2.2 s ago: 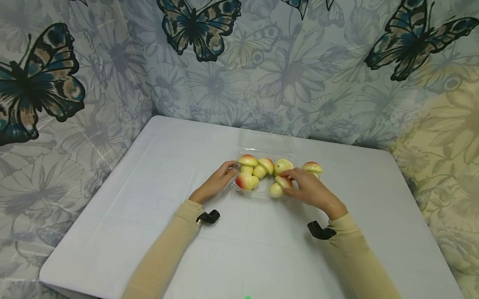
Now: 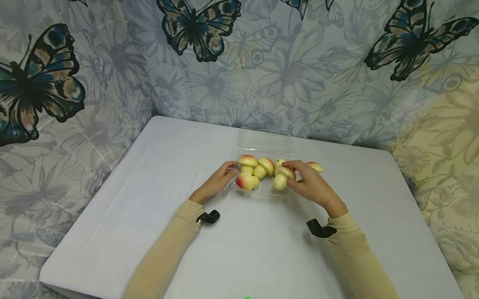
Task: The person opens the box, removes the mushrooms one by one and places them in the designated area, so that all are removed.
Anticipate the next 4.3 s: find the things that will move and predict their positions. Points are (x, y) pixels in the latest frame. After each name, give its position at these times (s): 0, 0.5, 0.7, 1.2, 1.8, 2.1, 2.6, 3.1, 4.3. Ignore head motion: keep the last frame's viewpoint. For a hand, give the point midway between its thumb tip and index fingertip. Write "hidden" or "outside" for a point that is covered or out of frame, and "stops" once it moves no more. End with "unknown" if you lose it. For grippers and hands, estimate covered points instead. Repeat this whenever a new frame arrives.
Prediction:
yellow toy mushroom with red-tipped cap: (283, 178) (285, 179) (287, 180) (290, 179) (295, 174) (299, 171) (304, 165) (310, 160) (328, 156)
right hand: (292, 173) (293, 173) (291, 173) (293, 171) (298, 165) (302, 162) (306, 156) (312, 152) (332, 146)

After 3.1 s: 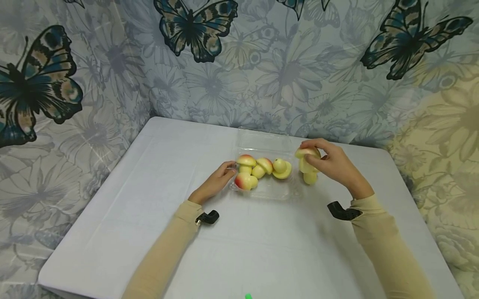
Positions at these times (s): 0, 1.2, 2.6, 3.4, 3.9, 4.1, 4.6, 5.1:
yellow toy mushroom with red-tipped cap: (308, 159) (326, 155) (332, 159) (334, 163) (335, 167) (335, 168) (333, 171) (331, 172)
right hand: (310, 151) (329, 145) (335, 149) (337, 154) (339, 158) (339, 159) (336, 162) (334, 164)

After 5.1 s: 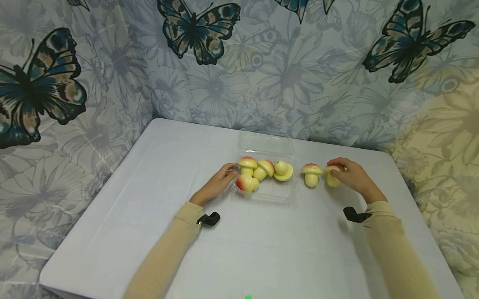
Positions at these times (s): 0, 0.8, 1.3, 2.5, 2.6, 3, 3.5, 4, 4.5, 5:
right hand: (335, 166) (334, 164) (333, 166) (342, 151) (341, 149) (337, 145) (327, 143) (313, 141) (300, 143) (290, 145)

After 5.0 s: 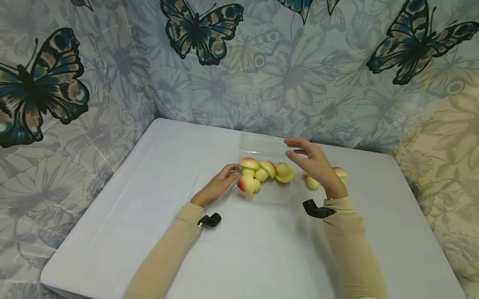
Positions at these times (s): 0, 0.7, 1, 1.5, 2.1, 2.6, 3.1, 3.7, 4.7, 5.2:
right hand: (293, 147) (282, 151) (277, 154) (271, 160) (262, 169) (254, 176) (253, 180) (251, 184) (255, 185) (255, 186)

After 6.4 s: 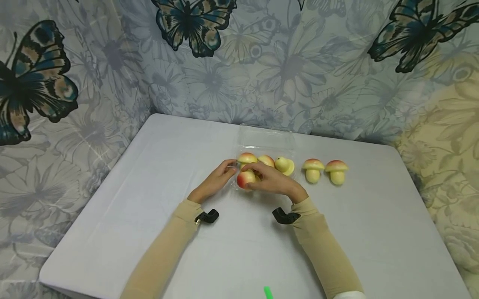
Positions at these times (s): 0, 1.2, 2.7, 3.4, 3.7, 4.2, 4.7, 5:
yellow toy mushroom with red-tipped cap: (248, 179) (247, 178) (250, 179) (250, 172) (252, 166) (265, 162) (273, 156) (280, 152)
right hand: (250, 179) (251, 178) (251, 177) (251, 168) (256, 162) (270, 157) (279, 151) (285, 145)

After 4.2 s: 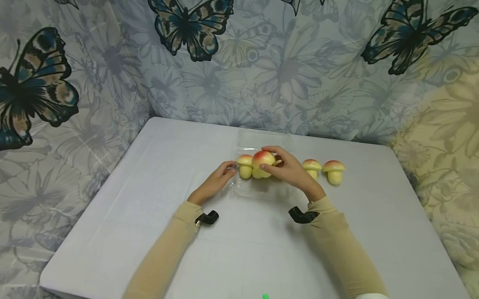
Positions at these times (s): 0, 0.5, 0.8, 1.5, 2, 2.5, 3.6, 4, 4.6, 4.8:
yellow toy mushroom with red-tipped cap: (263, 163) (271, 157) (277, 153) (294, 142) (309, 139) (328, 138) (352, 137) (358, 140) (366, 142) (368, 144)
right hand: (268, 158) (277, 152) (282, 146) (300, 135) (316, 132) (337, 131) (362, 130) (369, 131) (376, 133) (378, 136)

